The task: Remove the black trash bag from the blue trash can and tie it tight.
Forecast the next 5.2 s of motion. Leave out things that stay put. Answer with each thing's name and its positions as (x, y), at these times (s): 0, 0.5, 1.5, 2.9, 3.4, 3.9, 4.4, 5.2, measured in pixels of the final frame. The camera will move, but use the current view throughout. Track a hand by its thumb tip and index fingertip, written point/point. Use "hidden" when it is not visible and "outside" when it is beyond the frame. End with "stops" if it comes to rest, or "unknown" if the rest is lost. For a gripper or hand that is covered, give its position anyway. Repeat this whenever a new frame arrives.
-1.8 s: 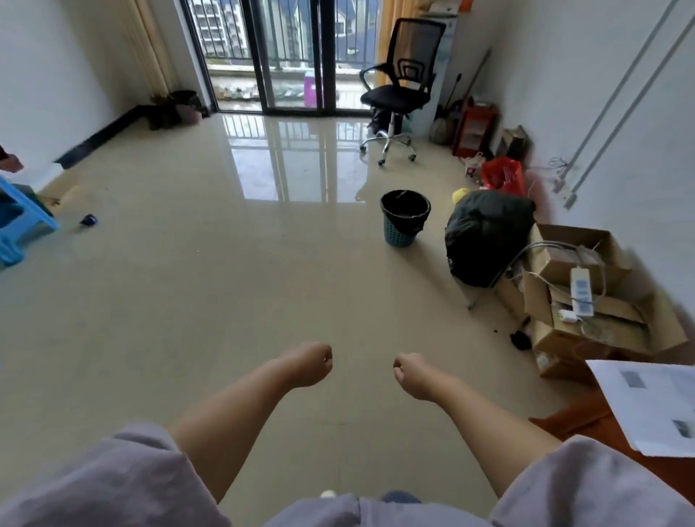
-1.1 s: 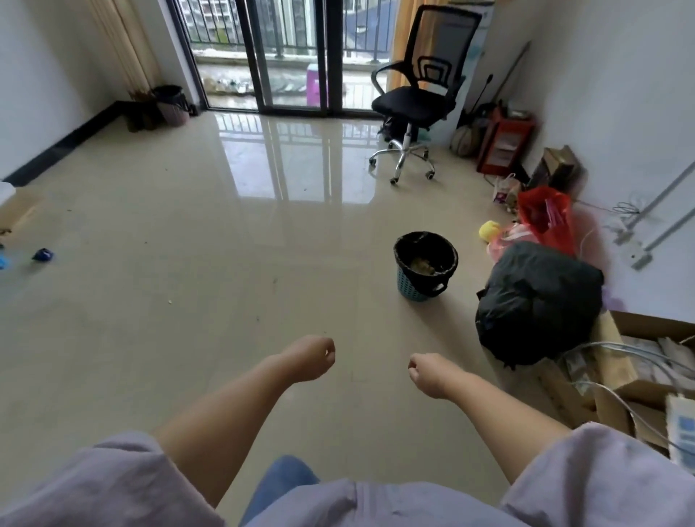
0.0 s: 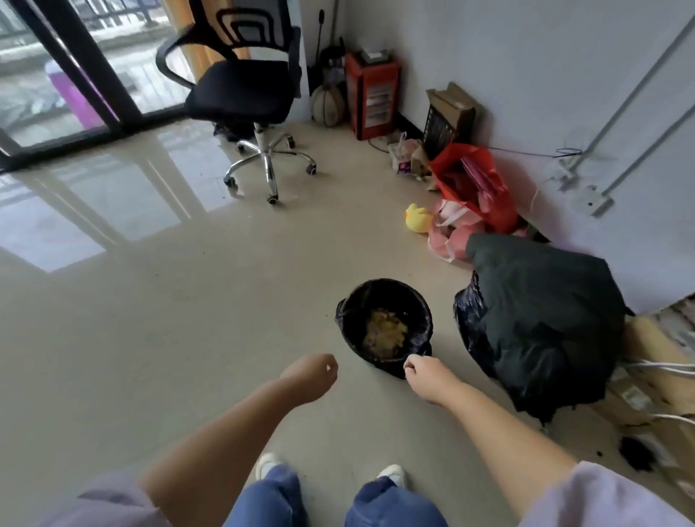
black trash bag: (384, 325) (382, 326) (357, 302) (362, 303) (361, 301) (369, 306) (355, 311) (350, 326)
left hand: (331, 367)/(333, 370) (354, 323)/(343, 307) (316, 295)/(320, 311) (334, 296)/(337, 297) (349, 297)/(349, 299) (344, 299)/(347, 304) (334, 299)/(342, 279) (355, 311)/(361, 312)
right hand: (413, 365)/(411, 375) (415, 338)/(420, 324) (394, 311)/(385, 322) (393, 297)/(392, 298) (364, 315)/(357, 308) (375, 304)/(368, 300) (359, 313)/(353, 308) (349, 326)/(344, 320)

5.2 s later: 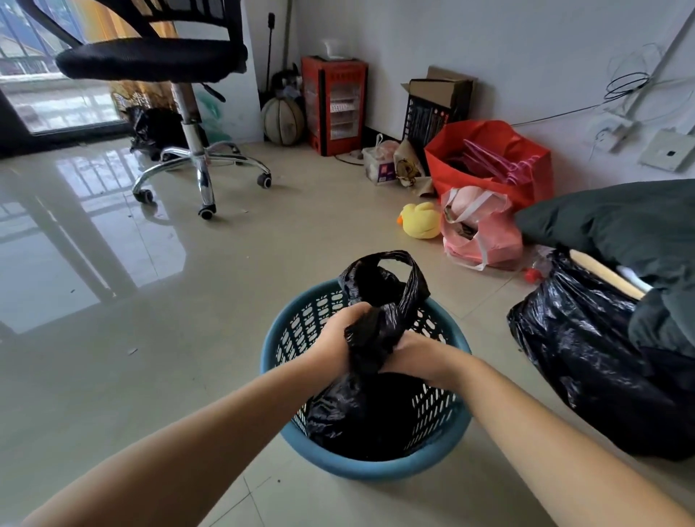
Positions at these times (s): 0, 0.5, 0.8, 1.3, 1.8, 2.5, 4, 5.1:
black trash bag: (365, 369) (374, 381) (372, 386) (365, 389) (361, 396) (362, 381) (405, 437) (414, 415)
blue mesh trash can: (367, 380) (367, 380) (367, 380) (367, 380) (367, 380) (363, 377) (294, 298) (294, 298)
left hand: (376, 328)/(396, 323) (372, 329)/(387, 308) (349, 343)/(377, 347) (362, 333)/(365, 320) (357, 347)/(371, 340) (287, 333)/(267, 316) (401, 336)/(406, 335) (360, 257)/(376, 244)
right hand: (366, 368)/(355, 352) (365, 370)/(351, 363) (395, 317)/(397, 291) (362, 340)/(356, 322) (354, 342)/(356, 321) (362, 315)/(350, 300) (398, 357)/(392, 339) (447, 254)/(427, 254)

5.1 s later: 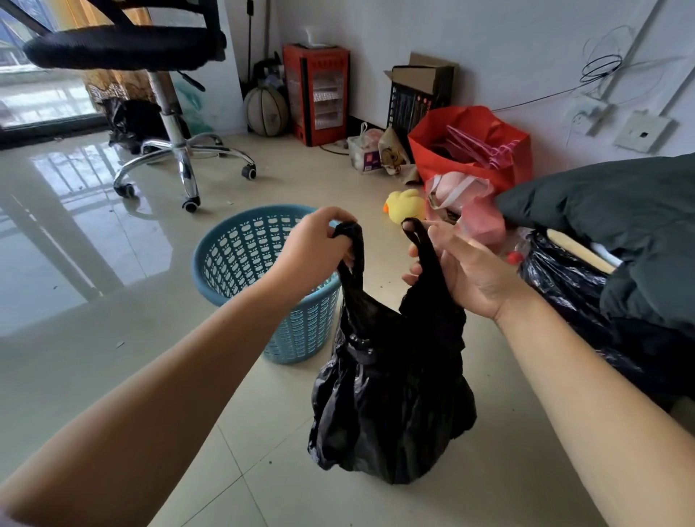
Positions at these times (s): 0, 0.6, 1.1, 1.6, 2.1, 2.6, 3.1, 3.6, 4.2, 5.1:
black trash bag: (393, 386) (371, 374) (379, 390) (374, 403) (364, 407) (367, 422) (373, 425) (381, 438) (384, 427) hidden
left hand: (339, 237)/(354, 224) (385, 243)/(409, 220) (398, 337)/(413, 321) (368, 304)/(389, 316) (351, 296)/(341, 308) (249, 387)/(238, 394) (343, 335)/(348, 330) (376, 329)/(373, 335) (377, 345)/(359, 363) unknown
right hand: (420, 229)/(403, 231) (351, 296)/(355, 284) (383, 249)/(351, 261) (387, 305)/(386, 306) (398, 282)/(387, 286) (485, 372)/(491, 396) (438, 282)/(440, 293) (360, 341)/(364, 343) (388, 346)/(394, 354) unknown

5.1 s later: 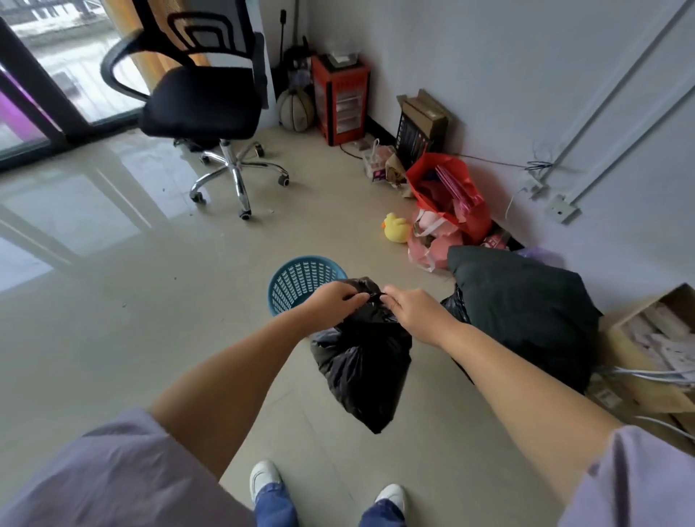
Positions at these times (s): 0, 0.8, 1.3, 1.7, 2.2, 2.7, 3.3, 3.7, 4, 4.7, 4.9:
black trash bag: (364, 359) outside outside hidden hidden hidden hidden hidden hidden hidden hidden
left hand: (367, 295)/(349, 313) (558, 521)/(512, 502) unknown
right hand: (381, 296)/(392, 307) outside unknown

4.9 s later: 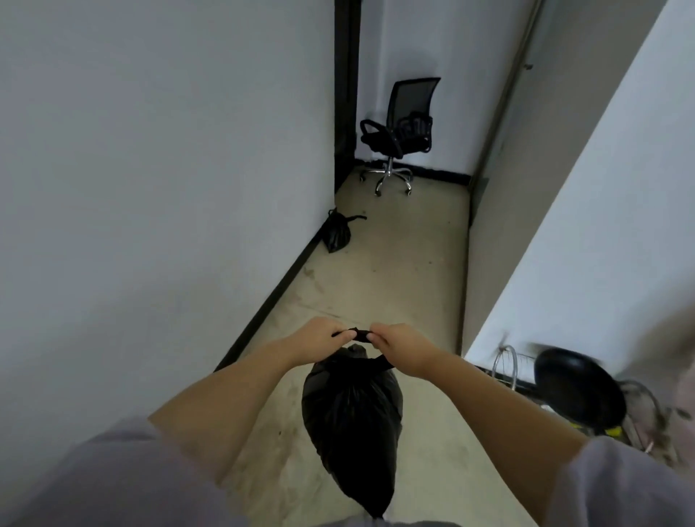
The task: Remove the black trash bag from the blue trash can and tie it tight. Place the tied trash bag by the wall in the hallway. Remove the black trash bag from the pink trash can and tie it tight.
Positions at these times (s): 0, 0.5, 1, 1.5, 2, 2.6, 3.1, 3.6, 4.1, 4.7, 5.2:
black trash bag: (354, 426) (360, 311) (348, 255) (342, 245) (331, 263) (328, 281) (327, 281) (327, 281) (327, 281) (327, 281) hidden
left hand: (354, 331)/(334, 346) (356, 215)/(344, 221) (345, 170)/(336, 172) (332, 174)/(330, 181) (300, 198)/(302, 195) (286, 201)/(286, 200) (304, 187)/(303, 190) (298, 162)/(294, 165) (284, 188)/(278, 193) (349, 254)/(344, 265) (416, 317)/(413, 329)
right hand: (370, 333)/(377, 344) (365, 213)/(370, 220) (352, 169)/(354, 177) (338, 171)/(341, 175) (322, 208)/(324, 213) (325, 236)/(328, 238) (331, 191)/(331, 194) (319, 162)/(317, 164) (299, 170)/(291, 175) (323, 228)/(314, 238) (365, 293)/(357, 305)

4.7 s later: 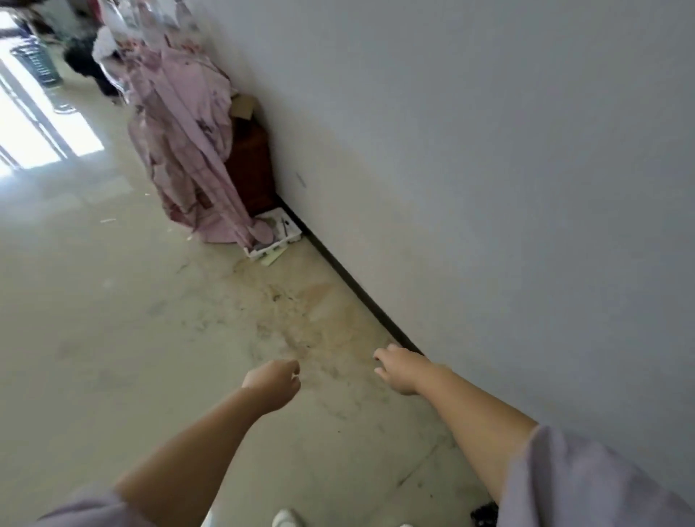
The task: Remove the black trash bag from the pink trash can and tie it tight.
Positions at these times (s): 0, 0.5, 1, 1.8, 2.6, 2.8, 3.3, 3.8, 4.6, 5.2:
left hand: (298, 371)/(298, 366) (144, 377)/(150, 377) (105, 298)/(111, 305) outside outside outside outside outside outside outside
right hand: (375, 366)/(377, 356) (225, 347)/(234, 342) (172, 268)/(182, 271) outside/(17, 196) outside outside outside outside outside outside

